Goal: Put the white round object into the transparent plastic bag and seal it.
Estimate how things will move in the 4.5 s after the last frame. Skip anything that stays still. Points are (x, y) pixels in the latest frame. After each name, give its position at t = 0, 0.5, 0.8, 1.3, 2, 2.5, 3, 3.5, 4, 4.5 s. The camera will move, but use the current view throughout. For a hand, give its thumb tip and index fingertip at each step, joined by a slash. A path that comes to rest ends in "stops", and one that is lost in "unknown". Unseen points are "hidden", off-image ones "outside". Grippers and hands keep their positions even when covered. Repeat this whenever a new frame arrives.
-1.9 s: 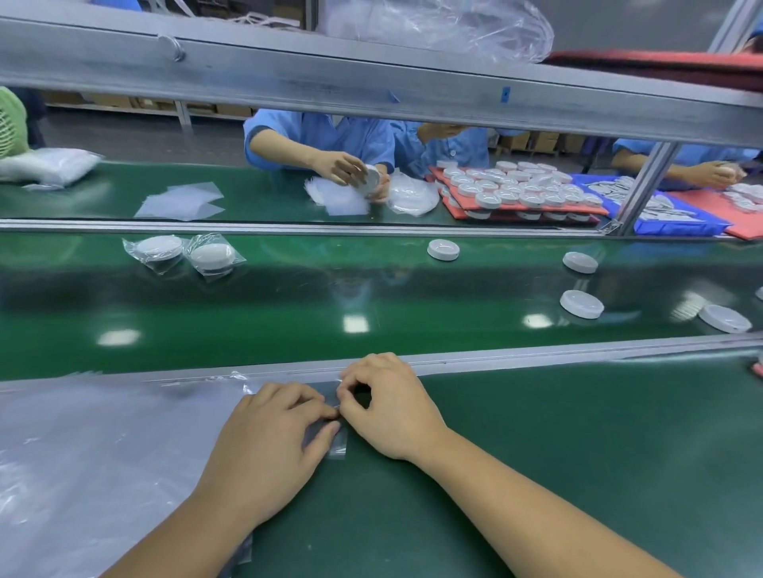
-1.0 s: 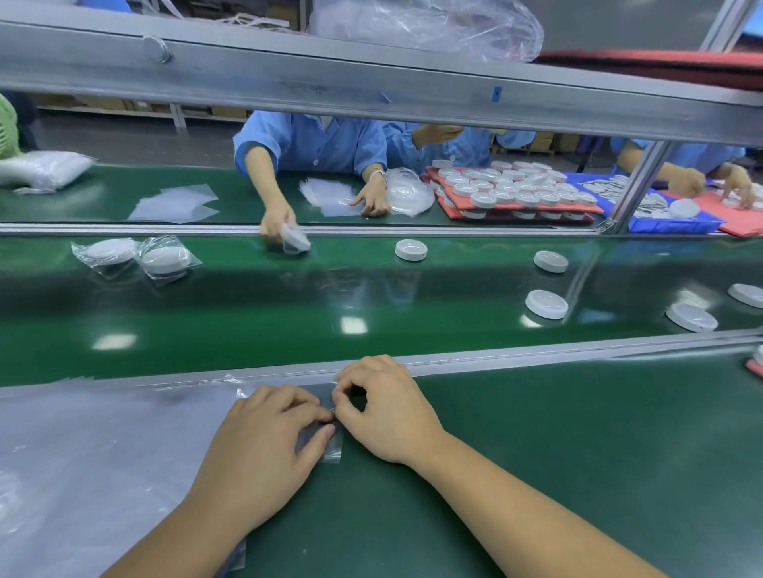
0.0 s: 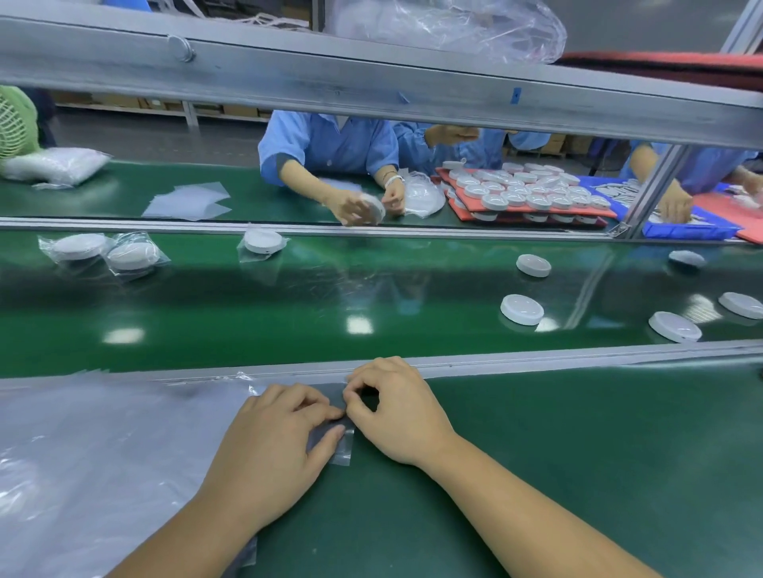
white round disc: (521, 310) (521, 310) (483, 304) (371, 377) (296, 367) (309, 415) (294, 389) (334, 254) (282, 240) (282, 240)
white round disc: (675, 327) (675, 327) (675, 327) (675, 327) (675, 327) (675, 327) (675, 327) (675, 327) (508, 320) (278, 359)
small transparent plastic bag: (333, 429) (333, 417) (328, 409) (318, 404) (308, 413) (320, 431) (304, 397) (339, 256) (278, 238) (278, 238)
left hand: (340, 425)/(342, 416) (337, 423)/(327, 434) (326, 425)/(326, 431) (326, 399)/(329, 406) (329, 372)/(323, 366) (379, 433)/(357, 389) (341, 389)/(334, 383) (349, 443)/(341, 426) (336, 449)/(337, 441) (335, 399)/(346, 396)
right hand: (352, 391)/(347, 398) (450, 311)/(458, 286) (473, 312)/(497, 303) (410, 389)/(387, 373) (344, 384)/(338, 352) (353, 406)/(357, 401) (347, 404)/(354, 409) (377, 283)/(373, 302) (517, 331)/(526, 314) (383, 381)/(363, 375)

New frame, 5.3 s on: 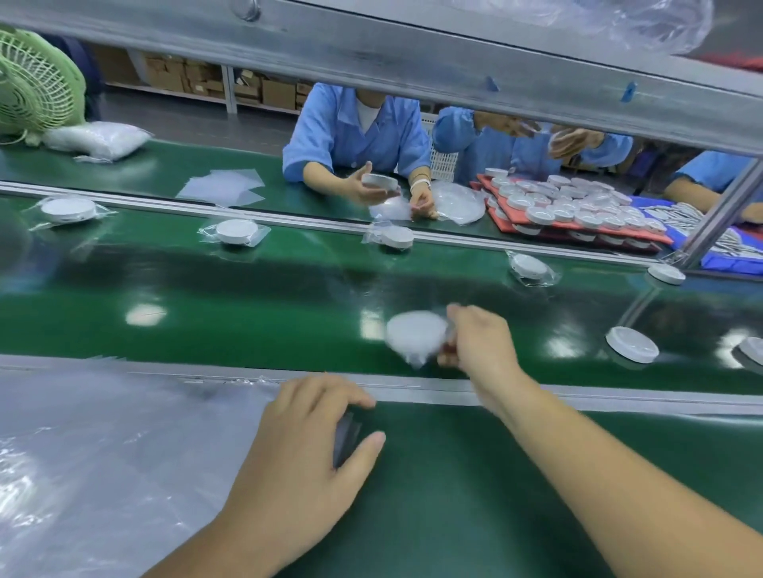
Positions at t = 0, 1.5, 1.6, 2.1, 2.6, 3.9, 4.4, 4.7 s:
white round disc: (416, 334) (375, 268) stops
white round disc: (632, 344) (540, 324) (496, 342) (387, 447) (374, 468) (346, 265) stops
small transparent plastic bag: (416, 337) (373, 267) stops
small transparent plastic bag: (346, 431) (346, 431) (356, 445) (347, 448) (378, 469) (343, 264) stops
left hand: (381, 441)/(376, 412) (364, 464)/(370, 443) (366, 469)/(372, 458) (369, 431)/(376, 421) (369, 402)/(368, 384) (360, 445)/(359, 425) stops
right hand: (446, 308)/(442, 325) (549, 321)/(555, 311) (507, 339)/(498, 321) (418, 432)/(394, 410) (384, 407)/(420, 433) (416, 367)/(391, 388) (420, 368)/(406, 400) (425, 368)/(407, 403)

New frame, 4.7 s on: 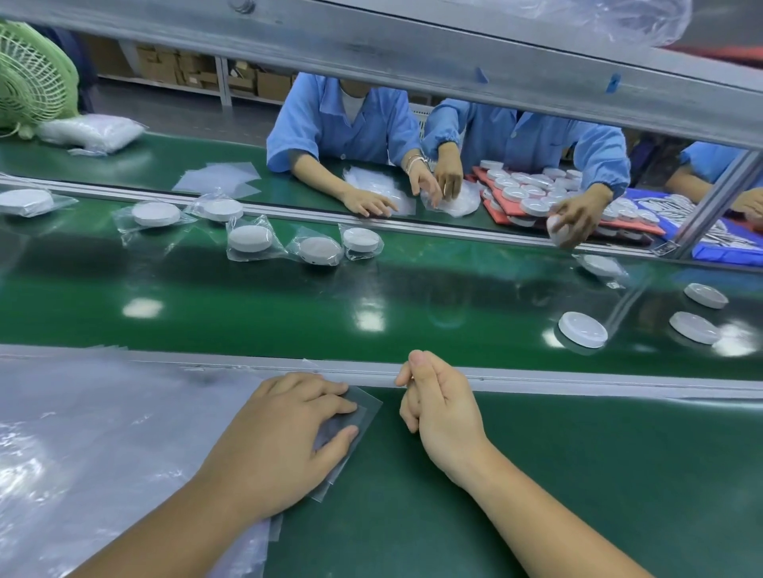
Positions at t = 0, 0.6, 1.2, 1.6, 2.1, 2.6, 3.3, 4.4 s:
white round disc: (583, 329) (583, 329) (583, 329) (583, 329) (490, 315) (378, 403) (375, 374) (307, 236)
white round disc: (694, 328) (694, 328) (694, 328) (694, 328) (694, 328) (694, 328) (694, 328) (522, 307)
small transparent plastic bag: (349, 423) (349, 423) (349, 423) (349, 423) (357, 422) (348, 410) (381, 381) (310, 235)
small transparent plastic bag: hidden hidden hidden hidden hidden hidden (337, 444) (344, 427)
left hand: (355, 427)/(357, 407) (356, 429)/(360, 409) (362, 438)/(370, 434) (366, 447)/(374, 434) (359, 417)/(367, 420) (346, 392)/(359, 397) (360, 392)/(363, 372) (359, 439)/(357, 447)
right hand: (419, 353)/(401, 387) (402, 359)/(386, 393) (438, 344)/(409, 364) (410, 354)/(395, 377) (490, 318)/(504, 307) (402, 395)/(394, 368) (398, 325)/(417, 361) (522, 313)/(538, 303)

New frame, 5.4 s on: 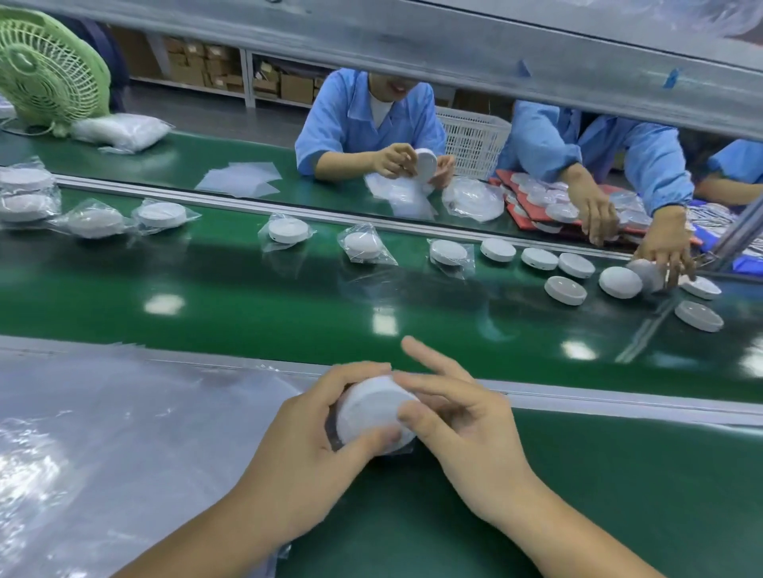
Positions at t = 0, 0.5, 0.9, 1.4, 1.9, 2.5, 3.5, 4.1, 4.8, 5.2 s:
white round disc: (376, 411) (364, 411) (362, 453) (441, 265) (437, 255) stops
small transparent plastic bag: (364, 423) (365, 450) (363, 454) (439, 264) (435, 255) stops
small transparent plastic bag: hidden hidden hidden hidden (367, 418) (367, 418) (363, 445) (369, 446) stops
left hand: (399, 431)/(387, 368) (413, 447)/(381, 377) (385, 385)/(371, 410) (354, 424)/(353, 418) (377, 460)/(378, 447) (374, 461)/(375, 448) (374, 451)/(378, 447) stops
right hand: (397, 408)/(391, 377) (412, 406)/(409, 402) (377, 431)/(386, 422) (447, 271)/(435, 287) (425, 368)/(422, 369) (430, 366)/(429, 375) (433, 364)/(433, 376) (433, 364)/(433, 373) (433, 364)/(433, 375) (442, 365)/(435, 351)

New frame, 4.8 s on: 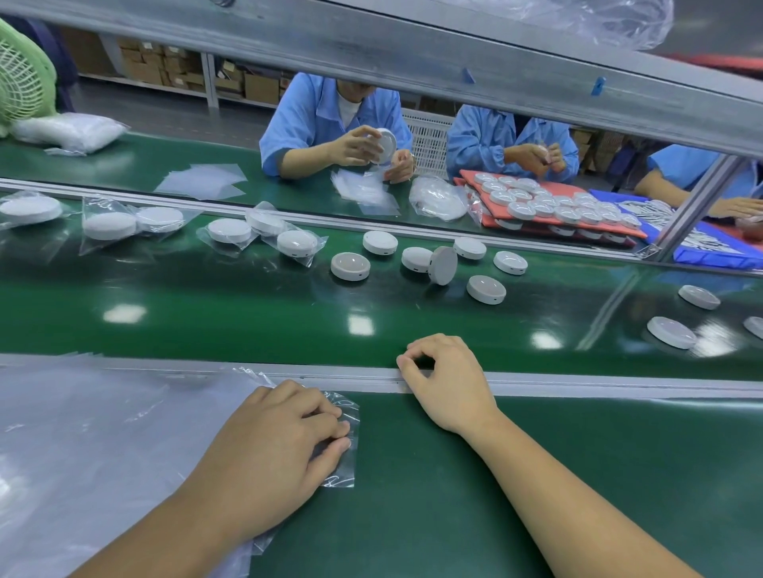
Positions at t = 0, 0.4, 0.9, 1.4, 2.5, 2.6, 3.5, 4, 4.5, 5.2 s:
white round disc: (671, 333) (671, 333) (671, 333) (671, 333) (671, 333) (671, 333) (671, 333) (671, 333) (500, 319) (359, 394)
small transparent plastic bag: (336, 439) (336, 439) (336, 439) (336, 439) (336, 439) (336, 439) (336, 439) (336, 439) (340, 427) (344, 405)
left hand: (347, 439)/(344, 444) (347, 440)/(345, 443) (348, 440)/(344, 442) (349, 440)/(345, 439) (349, 443)/(348, 440) (350, 442)/(348, 440) (351, 442)/(350, 439) (354, 447)/(359, 449) (349, 432)/(349, 438) (357, 402)/(361, 384)
right hand: (402, 358)/(402, 369) (411, 358)/(404, 345) (420, 359)/(405, 351) (421, 360)/(406, 359) (420, 360)/(408, 361) (420, 360)/(407, 361) (418, 361)/(405, 362) (418, 361)/(406, 362) (489, 329)/(498, 307) (374, 404)/(365, 378)

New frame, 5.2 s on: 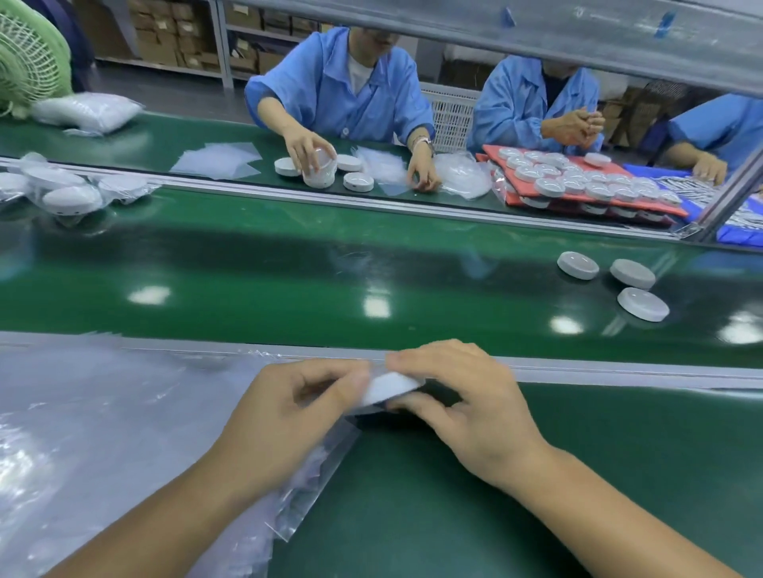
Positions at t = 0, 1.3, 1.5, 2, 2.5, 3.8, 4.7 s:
white round disc: (387, 387) (403, 229) stops
white round disc: (643, 304) (643, 304) (582, 288) (509, 271) (353, 380) (355, 216) (355, 216)
small transparent plastic bag: (364, 391) (402, 230) stops
small transparent plastic bag: (320, 471) (320, 471) (351, 441) (343, 405) (339, 399) (357, 216) (357, 216)
left hand: (377, 388)/(381, 369) (366, 459)/(383, 424) (367, 451)/(372, 437) (352, 387)/(359, 395) (376, 393)/(381, 370) (362, 426)/(367, 417) (362, 425)/(371, 402)
right hand: (394, 390)/(385, 362) (601, 315)/(612, 301) (569, 300)/(602, 282) (516, 273)/(517, 279) (376, 391)/(380, 375) (401, 339)/(393, 339) (405, 313)/(406, 353)

